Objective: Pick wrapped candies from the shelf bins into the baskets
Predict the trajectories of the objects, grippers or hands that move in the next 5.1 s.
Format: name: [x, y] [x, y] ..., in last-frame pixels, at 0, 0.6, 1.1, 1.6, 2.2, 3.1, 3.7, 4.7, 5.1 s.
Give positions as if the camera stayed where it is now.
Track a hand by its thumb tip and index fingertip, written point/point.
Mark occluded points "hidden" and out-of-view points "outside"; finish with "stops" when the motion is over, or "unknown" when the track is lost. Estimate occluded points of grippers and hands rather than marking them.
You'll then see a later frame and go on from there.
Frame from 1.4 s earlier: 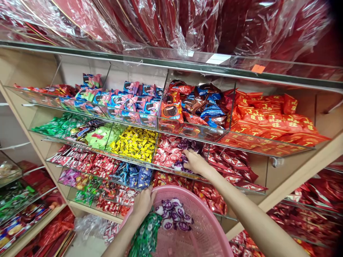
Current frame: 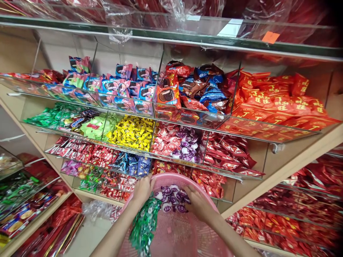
right hand: [190, 204]/[181, 190] [192, 205]/[184, 197] [191, 205]/[184, 200] [195, 207]/[187, 201] [172, 198]/[169, 197] [191, 195]/[185, 193] [192, 195]/[186, 191] [188, 149]/[184, 148] [188, 149]/[185, 148]

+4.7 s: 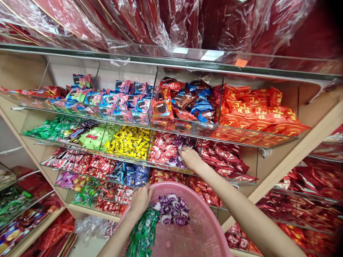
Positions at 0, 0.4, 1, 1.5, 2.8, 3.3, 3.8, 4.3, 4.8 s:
small bunch of purple-and-white wrapped candies: [182, 153] [181, 153] [183, 155] [179, 177] hidden hidden hidden hidden hidden
small bunch of purple-and-white wrapped candies: hidden hidden hidden hidden [178, 161] [176, 160] [182, 164] [168, 194] [165, 196]
right hand: [184, 157]/[181, 155] [184, 157]/[181, 156] [185, 158]/[184, 157] [182, 180]/[178, 176] [176, 159]/[180, 157] [173, 163]/[179, 157] [180, 168]/[184, 163] [169, 195]/[170, 189] [167, 195]/[166, 189]

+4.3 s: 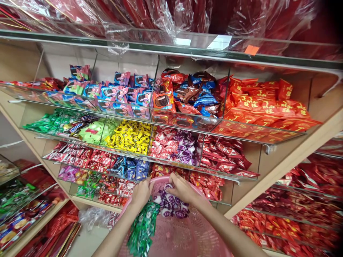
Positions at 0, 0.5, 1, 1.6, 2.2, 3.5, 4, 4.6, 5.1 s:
small bunch of purple-and-white wrapped candies: hidden hidden hidden [175, 156] [185, 150] [183, 200] [182, 200] hidden hidden
right hand: [169, 190]/[171, 184] [167, 189]/[166, 184] [174, 161]/[175, 164] [173, 156]/[173, 158] [182, 150]/[182, 152] [187, 200]/[187, 204] [190, 202]/[185, 197] [187, 212]/[179, 208] [183, 206]/[174, 200]

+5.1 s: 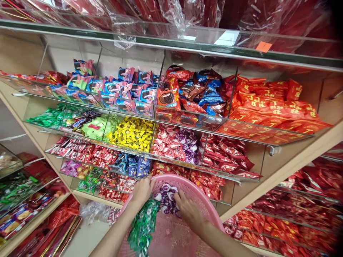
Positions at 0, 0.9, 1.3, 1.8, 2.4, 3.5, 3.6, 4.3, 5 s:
handful of purple-and-white wrapped candies: hidden hidden hidden hidden [187, 139] [187, 139] [187, 140] [188, 143] [178, 192]
right hand: [184, 204]/[175, 198] [190, 149]/[189, 146] [190, 144]/[188, 144] [190, 143]/[188, 141] [188, 143]/[186, 140] [188, 143]/[187, 143] [188, 144]/[186, 143] [189, 147]/[187, 146] [176, 195]/[173, 189]

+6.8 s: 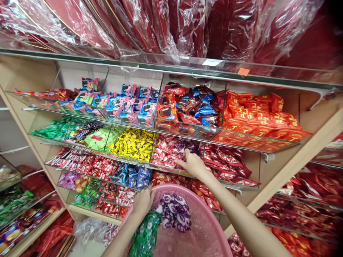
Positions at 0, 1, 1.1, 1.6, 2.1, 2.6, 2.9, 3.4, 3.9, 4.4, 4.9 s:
pink plastic basket: [175, 238] [176, 241] [176, 241] [176, 242] [176, 240] [176, 240] [176, 241] [176, 241] [176, 241] [175, 248] [174, 247]
handful of red-and-white wrapped candies: hidden hidden hidden hidden hidden hidden [181, 159] [180, 160] [182, 156] [165, 225] [163, 231]
right hand: [176, 160]/[184, 156] [173, 162]/[180, 156] [174, 161]/[180, 156] [174, 162]/[180, 155] [175, 163]/[181, 155] [178, 164]/[182, 155] [178, 163]/[182, 153] [177, 166]/[180, 154] [179, 160]/[182, 148] [168, 235]/[162, 216] [162, 245]/[155, 232]

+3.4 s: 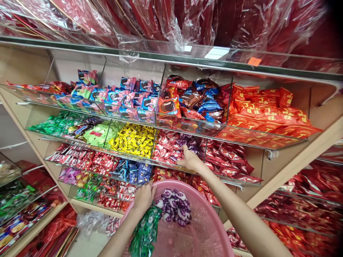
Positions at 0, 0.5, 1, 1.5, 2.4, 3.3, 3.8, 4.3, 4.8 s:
pink plastic basket: [176, 235] [177, 235] [175, 241] [174, 241] [175, 241] [175, 237] [173, 230] [168, 241] [165, 236]
handful of red-and-white wrapped candies: [181, 156] [183, 152] [166, 220] [164, 225] [167, 230] [169, 224] [164, 227] [157, 237] [154, 237]
left hand: [156, 185]/[153, 184] [156, 185]/[153, 184] [157, 186]/[153, 185] [157, 185]/[153, 185] [157, 186]/[153, 185] [157, 186]/[153, 185] [147, 191]/[143, 190] [136, 199]/[130, 209] [162, 185]/[156, 188]
right hand: [178, 162]/[181, 150] [181, 156]/[183, 144] [169, 230]/[162, 211] [163, 238]/[156, 226] [173, 242]/[168, 230] [211, 233]/[215, 219] unknown

